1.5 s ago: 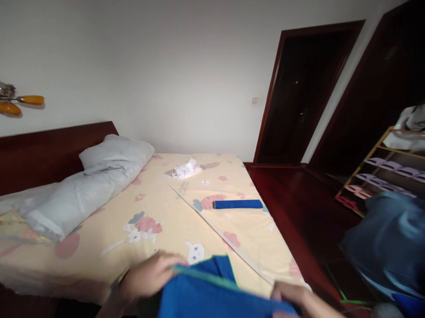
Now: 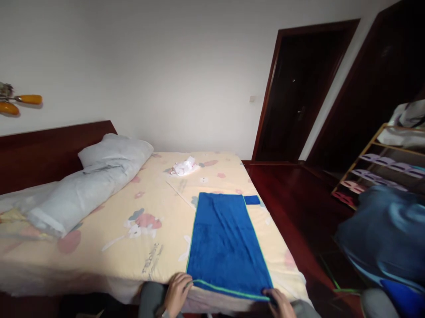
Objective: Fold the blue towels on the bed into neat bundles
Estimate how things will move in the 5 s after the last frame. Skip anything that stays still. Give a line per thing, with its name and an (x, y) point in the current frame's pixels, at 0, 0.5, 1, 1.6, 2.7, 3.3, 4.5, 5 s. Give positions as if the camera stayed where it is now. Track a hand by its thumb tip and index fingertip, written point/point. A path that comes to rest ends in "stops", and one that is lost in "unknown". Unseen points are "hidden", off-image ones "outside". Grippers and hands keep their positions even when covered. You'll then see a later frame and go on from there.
blue towel with green trim: (225, 242) (226, 234) (225, 235) (225, 236) (226, 233) (225, 242) (226, 245) (224, 240)
left hand: (190, 281)/(193, 281) (189, 263)/(190, 264) (190, 263)/(191, 264) (185, 266)/(188, 261) (185, 270)/(193, 263) (186, 272)/(188, 273) (187, 292)/(198, 275) (186, 270)/(189, 266)
right hand: (269, 300)/(263, 293) (270, 275)/(270, 282) (270, 274)/(270, 282) (274, 278)/(275, 279) (275, 280)/(267, 271) (275, 283)/(277, 294) (272, 303)/(263, 279) unknown

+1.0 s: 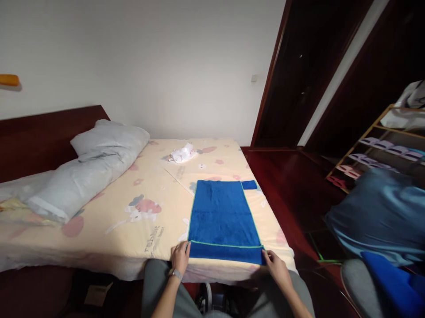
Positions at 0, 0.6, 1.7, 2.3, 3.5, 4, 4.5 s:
blue towel with green trim: (222, 218) (222, 219) (223, 216) (222, 224) (222, 227) (221, 222) (223, 230)
left hand: (189, 243)/(190, 244) (184, 246)/(187, 242) (184, 249)/(191, 243) (186, 251)/(187, 251) (187, 267)/(196, 253) (186, 249)/(188, 246) (185, 249)/(186, 246)
right hand: (263, 251)/(262, 257) (267, 254)/(267, 255) (267, 256)/(260, 248) (267, 258)/(268, 266) (263, 274)/(256, 254) unknown

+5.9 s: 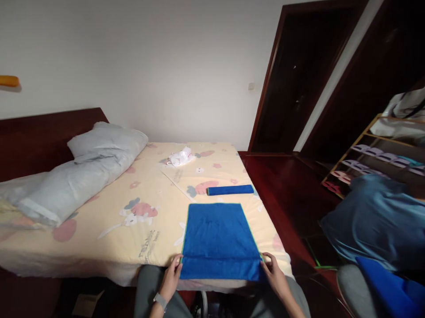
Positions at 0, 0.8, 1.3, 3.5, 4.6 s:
left hand: (182, 262)/(184, 257) (177, 276)/(191, 256) (180, 258)/(187, 256) (180, 263)/(186, 249) (180, 259)/(183, 256)
right hand: (262, 259)/(262, 254) (263, 275)/(257, 259) (265, 264)/(259, 259) (259, 270)/(253, 256) unknown

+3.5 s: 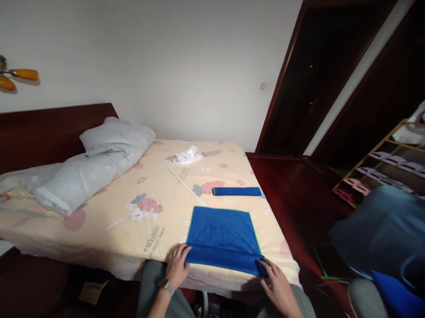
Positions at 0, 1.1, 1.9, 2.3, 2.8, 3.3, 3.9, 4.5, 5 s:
blue towel with green trim: (223, 240) (225, 248) (223, 245) (223, 244) (223, 241) (224, 255) (223, 241) (223, 241) (224, 232)
left hand: (184, 261)/(190, 248) (185, 256)/(187, 254) (186, 252)/(186, 246) (184, 252)/(184, 247) (185, 257)/(190, 252) (180, 271)/(190, 259) (188, 242)/(187, 235) (184, 251)/(192, 240) (190, 224)/(191, 226)

